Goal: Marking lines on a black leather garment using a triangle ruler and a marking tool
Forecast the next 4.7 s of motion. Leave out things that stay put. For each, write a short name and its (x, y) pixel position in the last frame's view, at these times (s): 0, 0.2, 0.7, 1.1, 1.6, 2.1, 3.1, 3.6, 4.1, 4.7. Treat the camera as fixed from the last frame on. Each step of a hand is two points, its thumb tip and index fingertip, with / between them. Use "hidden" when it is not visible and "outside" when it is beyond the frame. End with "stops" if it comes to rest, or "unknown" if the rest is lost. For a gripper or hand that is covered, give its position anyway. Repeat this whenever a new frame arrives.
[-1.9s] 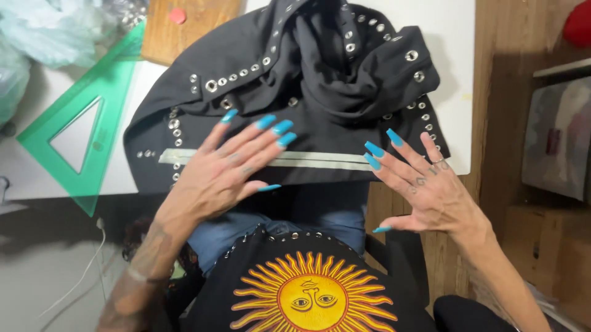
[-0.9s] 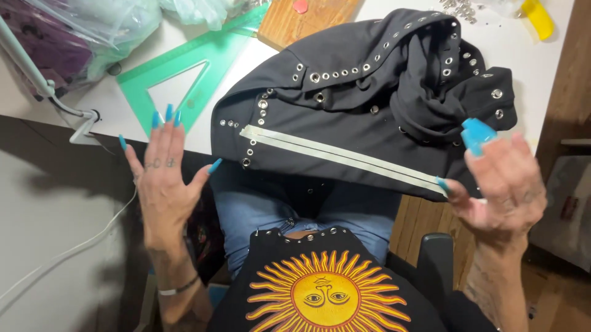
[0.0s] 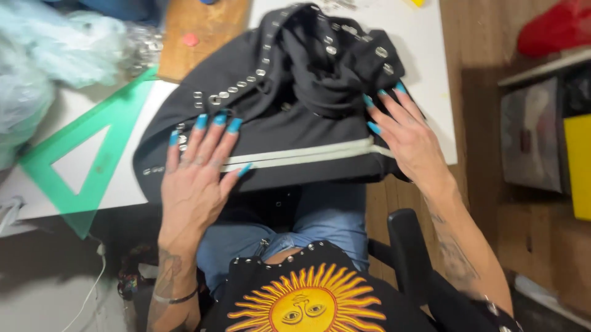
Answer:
green transparent triangle ruler: (88, 152) (88, 152) (88, 152) (78, 171) (234, 188) (262, 203) (248, 205) (244, 201) stops
small red tailor's chalk: (190, 40) (190, 40) (190, 40) hidden hidden hidden hidden hidden hidden (304, 128)
left hand: (242, 168)/(235, 128) (242, 169)/(228, 128) (118, 195)/(63, 163) (43, 252)/(49, 216) (197, 318)/(179, 252) (221, 255)/(222, 238) (206, 247)/(217, 220) (210, 246)/(221, 218) (208, 245)/(216, 219) (208, 242)/(215, 216)
right hand: (381, 127)/(370, 109) (379, 117)/(366, 99) (404, 129)/(403, 110) (365, 189)/(369, 160) (408, 191)/(366, 143) (331, 175)/(332, 173) (235, 77)/(240, 90) unknown

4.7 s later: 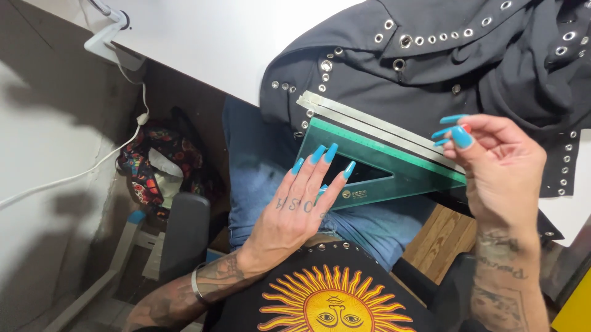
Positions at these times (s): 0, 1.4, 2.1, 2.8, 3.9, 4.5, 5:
small red tailor's chalk: (466, 128) (346, 110) (335, 116) (346, 100) (348, 116) (386, 112) (433, 130)
right hand: (452, 132)/(461, 120) (346, 105)/(360, 126) (336, 113)/(359, 127) (346, 90)/(357, 119) (350, 111)/(373, 134) (389, 102)/(397, 134) (444, 121)/(439, 152)

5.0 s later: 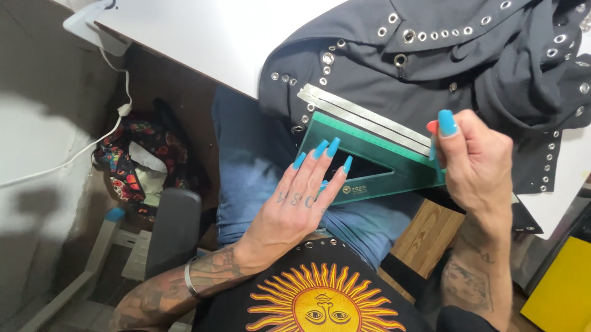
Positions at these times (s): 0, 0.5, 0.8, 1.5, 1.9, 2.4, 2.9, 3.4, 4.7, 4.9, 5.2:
green transparent triangle ruler: (360, 164) (365, 168) (353, 163) (353, 164) (350, 166) stops
small red tailor's chalk: (432, 126) (421, 137) (412, 139) (404, 141) (398, 137) (396, 135) (392, 129) hidden hidden hidden hidden
left hand: (324, 193)/(345, 168) (328, 194)/(351, 174) (319, 188)/(343, 169) (312, 189)/(337, 170) (310, 188)/(335, 170) (310, 189)/(335, 170) (310, 190)/(334, 170) (312, 196)/(331, 173) stops
right hand: (445, 118)/(438, 148) (432, 129)/(421, 151) (422, 130)/(422, 161) (412, 135)/(412, 160) (405, 131)/(405, 153) (402, 129)/(403, 152) (399, 122)/(401, 145) (335, 107)/(355, 119) (327, 101)/(347, 115) (334, 98)/(358, 112) (329, 103)/(348, 116)

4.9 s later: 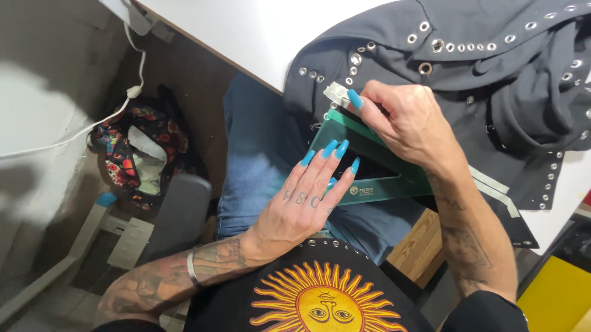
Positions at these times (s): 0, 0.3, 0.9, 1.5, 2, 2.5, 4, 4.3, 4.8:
small red tailor's chalk: hidden hidden hidden hidden hidden (374, 102) (394, 99) (403, 103) (407, 141)
right hand: (363, 98)/(386, 114) (357, 103)/(375, 117) (351, 102)/(372, 116) (353, 100)/(373, 116) (386, 102)/(381, 92) (370, 114)/(382, 93) (385, 106)/(383, 124) (399, 115)/(405, 120) (407, 152)/(434, 153)

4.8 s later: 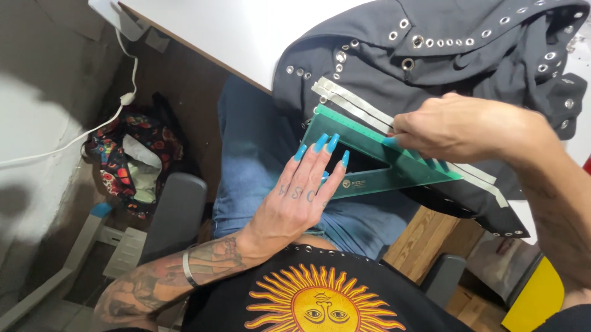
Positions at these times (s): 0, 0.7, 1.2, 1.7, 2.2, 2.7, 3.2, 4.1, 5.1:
small red tailor's chalk: (392, 132) hidden hidden hidden hidden hidden (347, 92) (349, 104) hidden
right hand: (392, 142)/(418, 142) (387, 120)/(407, 119) (365, 117)/(385, 129) (361, 99)/(370, 106) (337, 94)/(350, 101) (341, 94)/(353, 100) (351, 84)/(356, 96) (354, 94)/(363, 105) (352, 97)/(366, 106)

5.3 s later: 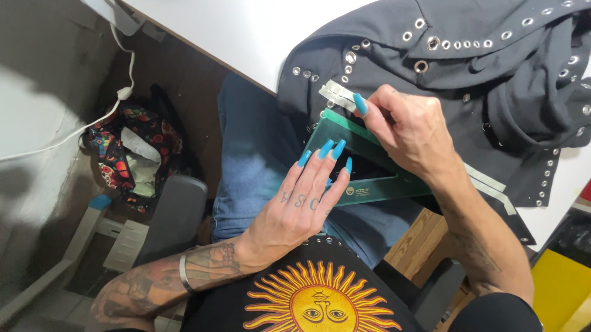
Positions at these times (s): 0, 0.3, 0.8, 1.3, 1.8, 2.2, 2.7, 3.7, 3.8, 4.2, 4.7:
small red tailor's chalk: hidden hidden (373, 114) (372, 121) (367, 121) (371, 117) (381, 120) (378, 128) (382, 123) (380, 126) (391, 133)
right hand: (363, 105)/(376, 115) (363, 101)/(377, 110) (376, 105)/(382, 119) (378, 114)/(379, 125) (373, 114)/(378, 124) (376, 111)/(380, 123) (384, 111)/(387, 127) (384, 118)/(392, 134) (384, 115)/(393, 132) (386, 117)/(391, 134) (398, 123)/(399, 140)

